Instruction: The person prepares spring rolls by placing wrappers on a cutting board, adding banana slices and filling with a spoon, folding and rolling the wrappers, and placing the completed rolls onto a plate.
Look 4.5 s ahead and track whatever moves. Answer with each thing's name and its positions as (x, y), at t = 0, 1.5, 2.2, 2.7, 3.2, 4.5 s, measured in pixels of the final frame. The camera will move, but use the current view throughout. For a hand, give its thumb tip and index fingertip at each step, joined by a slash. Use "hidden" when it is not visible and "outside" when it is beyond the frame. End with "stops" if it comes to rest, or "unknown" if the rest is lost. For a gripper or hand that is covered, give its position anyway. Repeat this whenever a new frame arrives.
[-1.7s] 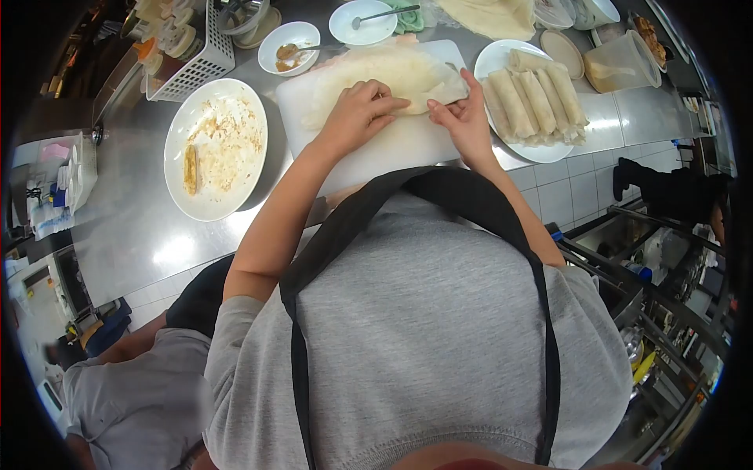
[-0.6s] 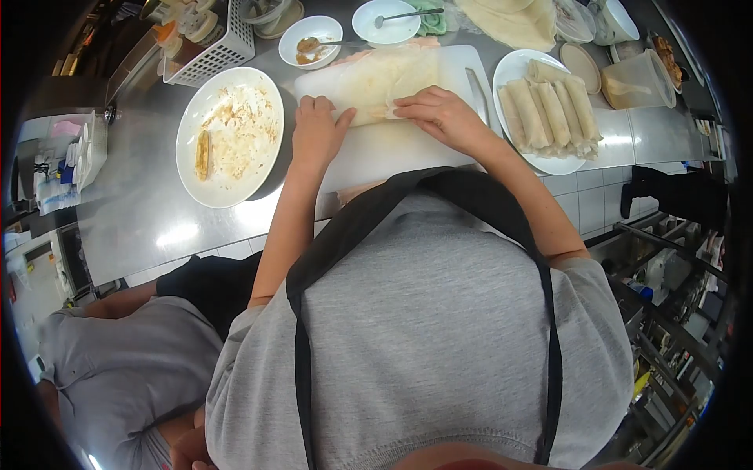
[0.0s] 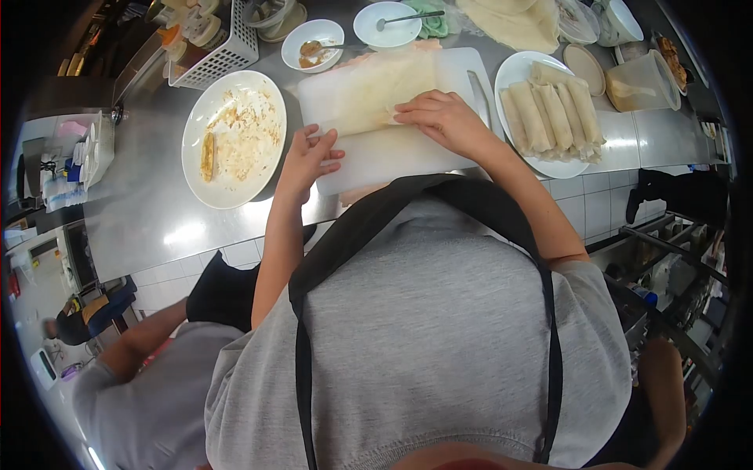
spring roll in pale wrapper: (376, 108) (404, 110) (403, 110) (404, 107) (402, 102) (407, 117)
left hand: (335, 132)/(317, 129) (403, 126)/(406, 119) (392, 132)/(403, 114) (389, 128)/(396, 106) (386, 116)/(390, 97) (394, 143)/(397, 122)
right hand: (415, 124)/(401, 119) (420, 130)/(412, 113) (422, 127)/(412, 113) (424, 124)/(412, 106) (419, 113)/(412, 97) (413, 51)/(415, 43)

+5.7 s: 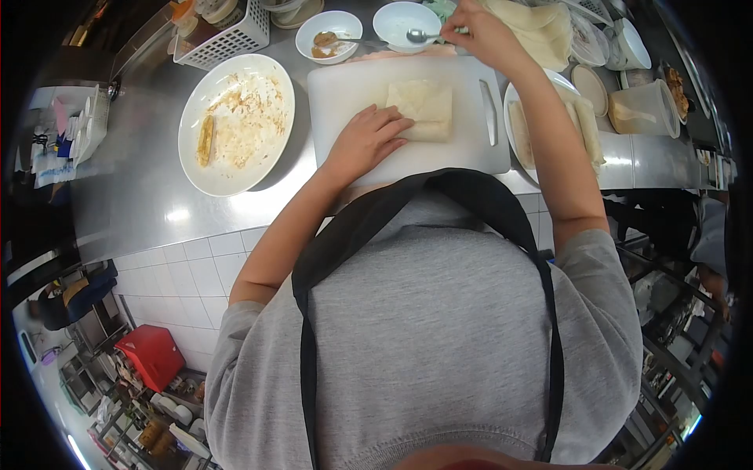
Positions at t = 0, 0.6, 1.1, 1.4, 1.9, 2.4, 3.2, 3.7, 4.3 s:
clean metal spoon: (438, 36) (463, 98) (449, 74) (444, 42) (420, 28) stops
right hand: (448, 35)/(448, 32) (466, 93)/(469, 92) (455, 78)/(459, 76) (453, 44)/(456, 45) (397, 114)/(386, 101) (451, 104)/(439, 89) (438, 96)/(425, 86) (463, 119)/(445, 106) (434, 147)/(425, 118)

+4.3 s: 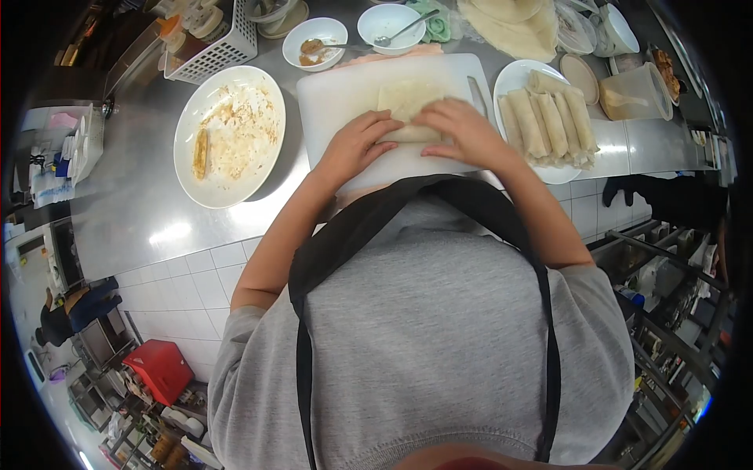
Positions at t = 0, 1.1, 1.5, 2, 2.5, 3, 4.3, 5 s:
spring roll in pale wrapper: (408, 122) (413, 108) (412, 99) (412, 79) (412, 114) (408, 150) (553, 81) (560, 85)
left hand: (395, 146)/(399, 125) (393, 123)/(398, 109) (394, 107)/(393, 89) (398, 75)/(397, 66) (404, 123)/(406, 102) (394, 165)/(399, 124) (377, 152)/(372, 117) (372, 146)/(370, 117)
right hand: (425, 147)/(414, 118) (428, 121)/(432, 103) (433, 114)/(434, 92) (429, 70)/(431, 64) (424, 123)/(427, 101) (427, 165)/(420, 142) (565, 88)/(559, 78) (608, 109)/(608, 109)

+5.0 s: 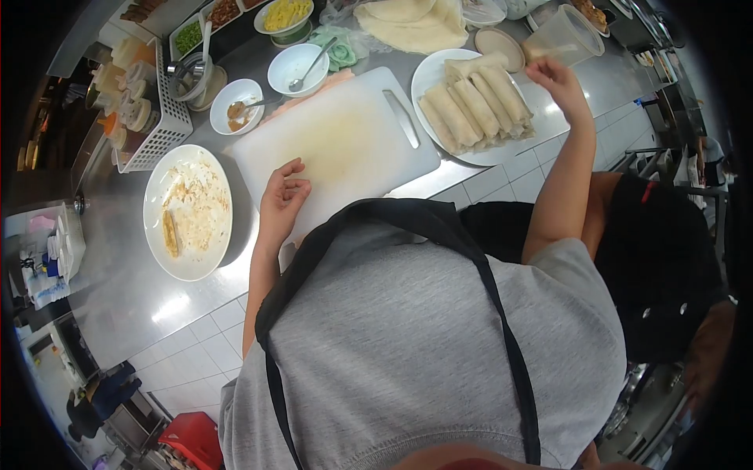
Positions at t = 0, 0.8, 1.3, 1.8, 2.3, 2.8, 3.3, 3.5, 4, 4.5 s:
right hand: (528, 69)/(529, 70) (512, 127)/(518, 127) (522, 148)/(526, 145) (305, 115)/(300, 80) (435, 106)/(436, 100) (520, 145)/(521, 140) (529, 144)/(523, 133) (519, 152)/(522, 138) (514, 152)/(527, 134) (510, 148)/(515, 134)

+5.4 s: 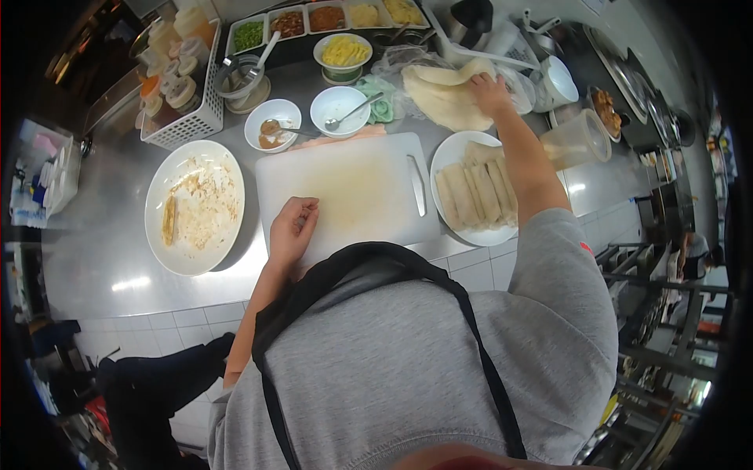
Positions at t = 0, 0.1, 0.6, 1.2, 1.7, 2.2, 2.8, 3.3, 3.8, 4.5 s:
banana slice: (169, 220) (169, 220) (169, 220) (169, 220) (169, 220) (169, 220) (169, 220) (169, 220) (169, 225) (200, 215)
round pale wrapper sheet: (451, 94) (450, 94) (453, 96) (470, 92) (458, 99) (353, 185) (338, 201) (353, 193) (349, 200) (349, 200)
left hand: (314, 213)/(314, 203) (315, 213)/(314, 204) (360, 188)/(365, 170) (477, 56)/(468, 46) (428, 61)/(429, 55) (273, 200)/(291, 191) (276, 198)/(268, 183) (290, 191)/(282, 184) (198, 291)/(193, 287) (197, 288)/(192, 282)
right hand: (478, 96)/(471, 89) (477, 92)/(472, 85) (481, 62)/(485, 59) (488, 54)/(495, 42) (539, 97)/(536, 84) (378, 258)/(367, 245) (369, 163)/(376, 157) (381, 149)/(383, 143) (173, 220)/(161, 222) (198, 215)/(202, 205)

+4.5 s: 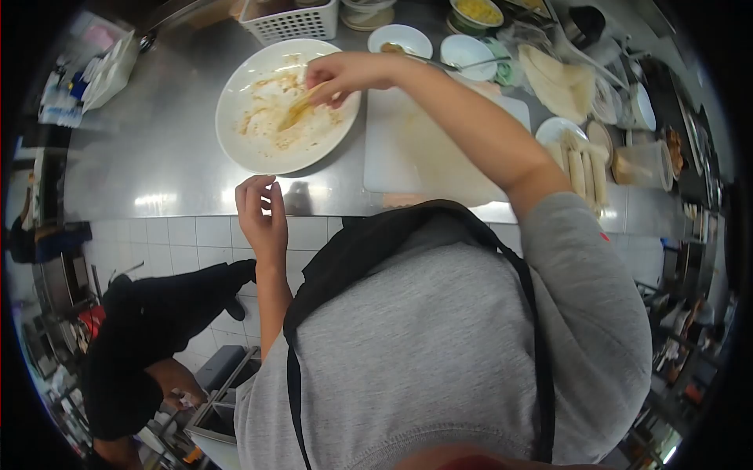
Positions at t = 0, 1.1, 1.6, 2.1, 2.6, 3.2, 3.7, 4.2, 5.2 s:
metal spoon with brown sugar: (421, 59) (416, 53) (419, 52) (452, 73) (502, 133) (508, 156) (501, 136) (362, 87) (357, 94)
small white sugar bowl: (400, 46) (400, 46) (398, 49) (423, 66) (490, 121) (491, 134) (437, 88) (267, 98) (275, 103)
banana slice: (298, 110) (462, 147) stops
left hand: (275, 186)/(273, 178) (384, 101)/(377, 80) (374, 43)/(370, 35) (389, 67)/(385, 45) (458, 133)/(477, 93) (458, 143)/(483, 109) (407, 110)/(411, 63) (262, 116)/(239, 110) (442, 159)/(449, 128)
right hand: (309, 103)/(313, 96) (416, 55)/(416, 44) (426, 52)/(419, 54) (467, 89)/(458, 80) (514, 152)/(506, 134) (504, 166)/(496, 151) (503, 150)/(497, 137) (365, 88)/(356, 84) (475, 157)/(474, 140)

